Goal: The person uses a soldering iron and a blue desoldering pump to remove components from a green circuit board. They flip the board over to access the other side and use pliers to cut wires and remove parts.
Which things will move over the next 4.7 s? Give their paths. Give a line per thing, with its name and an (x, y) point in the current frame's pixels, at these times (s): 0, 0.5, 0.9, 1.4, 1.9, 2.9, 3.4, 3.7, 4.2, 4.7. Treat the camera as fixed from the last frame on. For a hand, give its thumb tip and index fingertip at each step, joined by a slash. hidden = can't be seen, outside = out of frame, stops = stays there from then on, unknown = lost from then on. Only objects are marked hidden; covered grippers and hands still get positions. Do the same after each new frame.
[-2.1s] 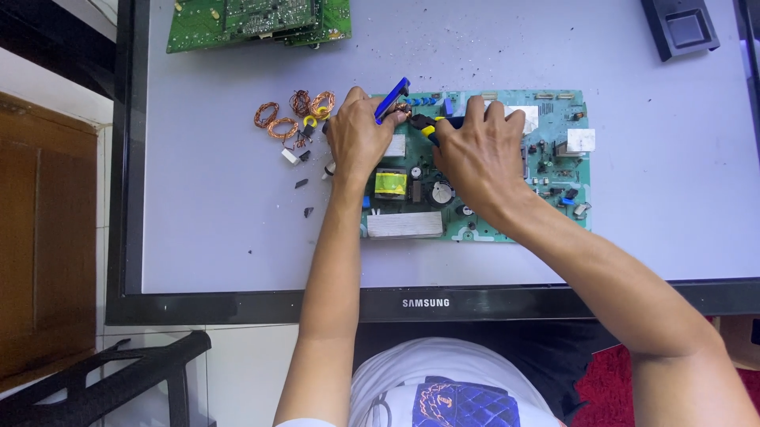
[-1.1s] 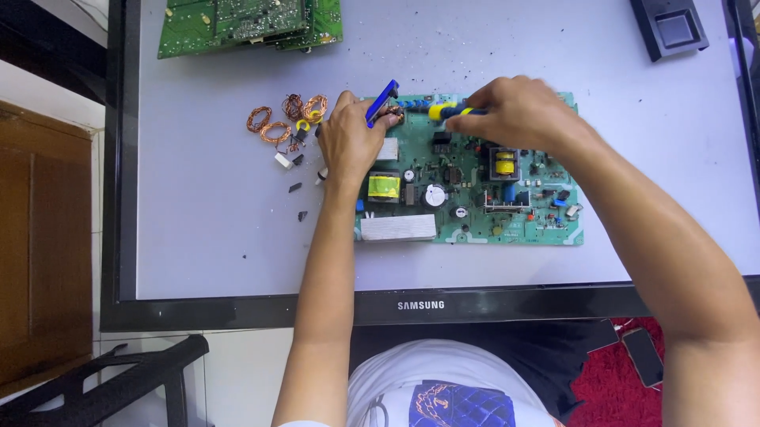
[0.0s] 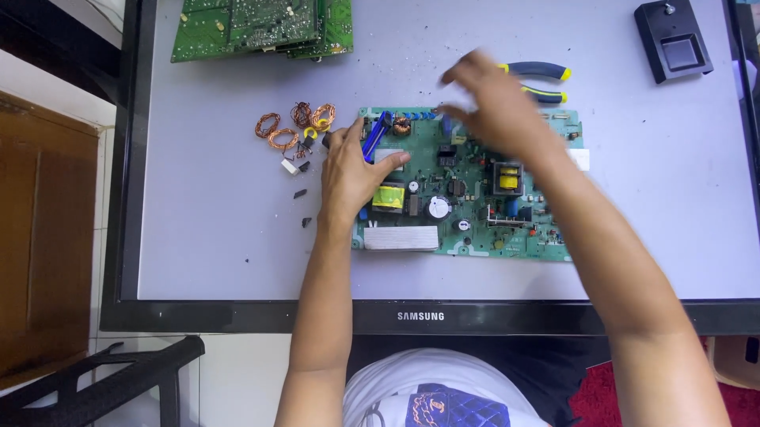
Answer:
blue and silver desoldering pump: (375, 138) (379, 139) (378, 138) (380, 140) (379, 137) (375, 141) (373, 142) (346, 130) (345, 121) (331, 128)
left hand: (407, 155)/(355, 117) (406, 158)/(373, 124) (404, 155)/(371, 124) (404, 154)/(372, 127) (402, 153)/(371, 126) (393, 156)/(369, 129) (398, 152)/(371, 127) (366, 132)/(354, 141) (365, 124)/(352, 136) (355, 147)/(350, 139)
right hand: (440, 109)/(441, 85) (415, 129)/(413, 129) (396, 139)/(403, 130) (401, 137)/(404, 129) (399, 137)/(398, 127) (398, 135)/(398, 125) (429, 127)/(420, 112) (575, 119)/(581, 115) (571, 131)/(589, 141) (580, 134)/(580, 148)

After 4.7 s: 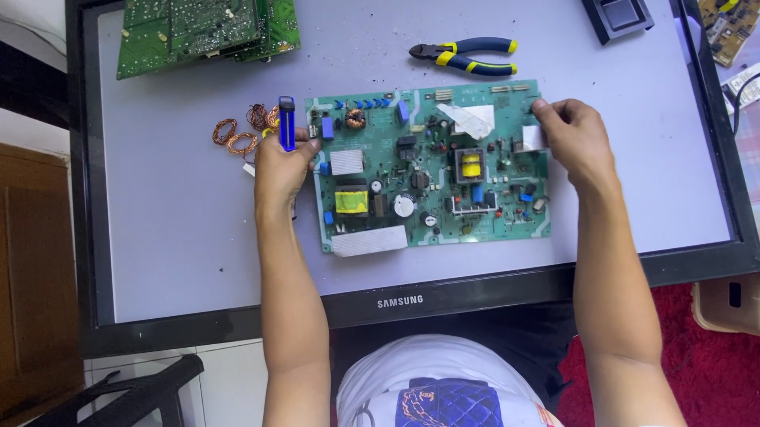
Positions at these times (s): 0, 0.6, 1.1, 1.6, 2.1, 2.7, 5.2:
large green circuit board: (430, 165) (444, 118) (430, 116) (422, 135) (418, 164) stops
blue and silver desoldering pump: (287, 127) (234, 138) (221, 169) (229, 194) (245, 216) (271, 216) (332, 109)
left hand: (315, 144)/(309, 136) (272, 133)/(268, 135) (264, 153)/(276, 142) (269, 178)/(288, 173) (277, 215)/(299, 213) (290, 213)/(312, 209) (351, 107)/(326, 89)
right hand: (539, 106)/(542, 119) (624, 54)/(620, 67) (580, 114)/(588, 97) (565, 158)/(566, 139) (549, 199)/(544, 183) (548, 208)/(534, 188) (717, 22)/(677, 39)

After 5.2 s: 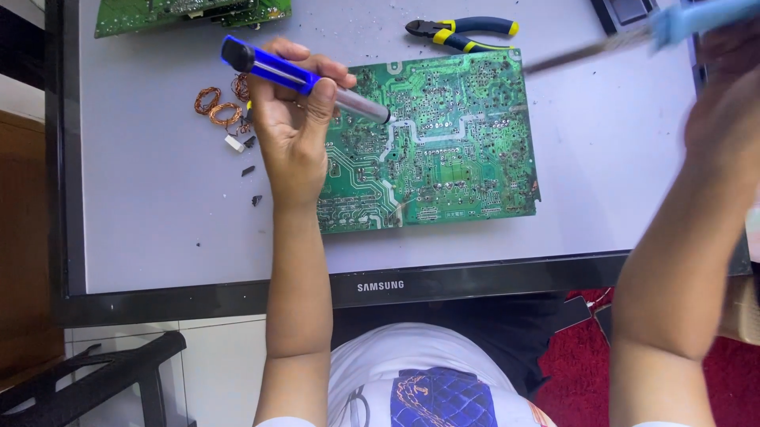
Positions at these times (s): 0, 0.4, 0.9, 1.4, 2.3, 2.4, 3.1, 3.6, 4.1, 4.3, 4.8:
blue and silver desoldering pump: (306, 82) (317, 102) (333, 104) (316, 102) (350, 126) (351, 120) (321, 117) (323, 126) stops
light blue soldering iron: (665, 28) (580, 94) (576, 101) (578, 107) (564, 105) (558, 104) (574, 91) (569, 82) (560, 88) (542, 89) (538, 76)
left hand: (327, 82)/(302, 59) (321, 96)/(308, 75) (340, 100)/(328, 81) (329, 101)/(320, 75) (339, 118)/(367, 138) (346, 114)/(372, 128) (297, 97)/(322, 99) (322, 89)/(319, 86) (322, 93)/(320, 93) stops
right hand: (755, 9)/(707, 26) (639, 52)/(629, 59) (626, 63)/(619, 74) (627, 72)/(620, 78) (574, 74)/(587, 74) (566, 78)/(577, 75) (616, 49)/(617, 57) (595, 49)/(611, 43) (576, 67)/(579, 60) (545, 79)/(548, 70) (566, 39)/(565, 41)

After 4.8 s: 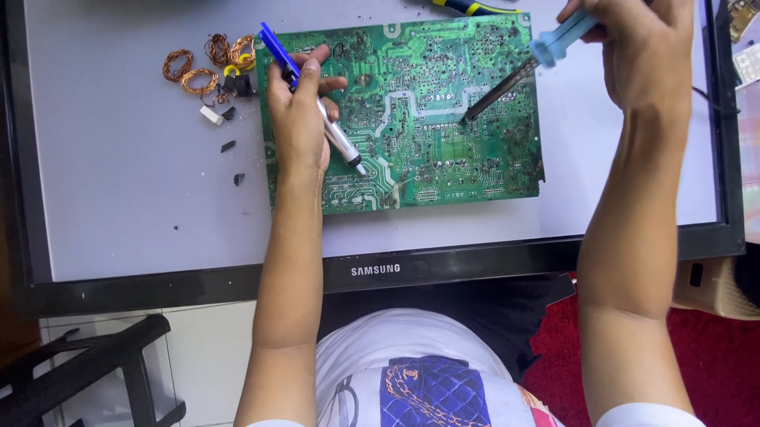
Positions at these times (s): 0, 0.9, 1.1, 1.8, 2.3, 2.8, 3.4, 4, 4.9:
blue and silver desoldering pump: (313, 101) (311, 100) (312, 100) (313, 98) (312, 95) (312, 96) (312, 97) (312, 96) (302, 71)
light blue soldering iron: (551, 45) (533, 51) (529, 53) (573, 80) (600, 55) (588, 69) (589, 69) (587, 65) (563, 88)
left hand: (311, 62)/(308, 61) (310, 61)/(307, 60) (310, 63)/(307, 59) (312, 61)/(309, 56) (309, 59)/(307, 52) (310, 63)/(306, 53) (310, 64)/(306, 55) (309, 65)/(306, 55) (293, 48)/(295, 16)

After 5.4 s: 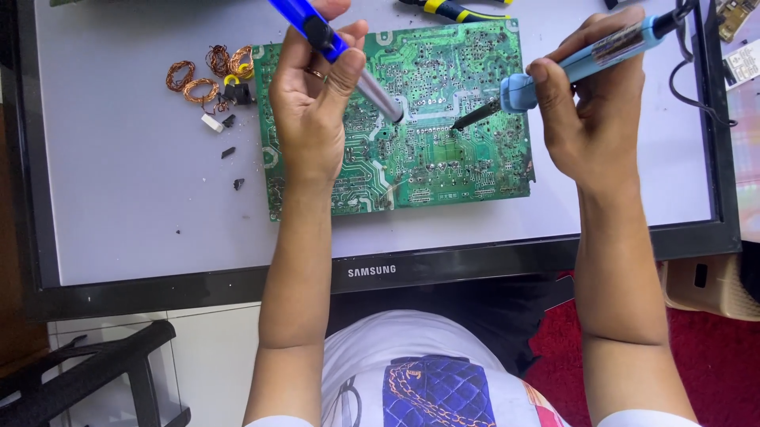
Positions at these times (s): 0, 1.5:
blue and silver desoldering pump: (338, 52) (419, 86)
light blue soldering iron: (549, 78) (580, 75)
left hand: (359, 54)/(339, 14) (446, 96)/(433, 61)
right hand: (542, 62)/(563, 47) (614, 39)/(621, 44)

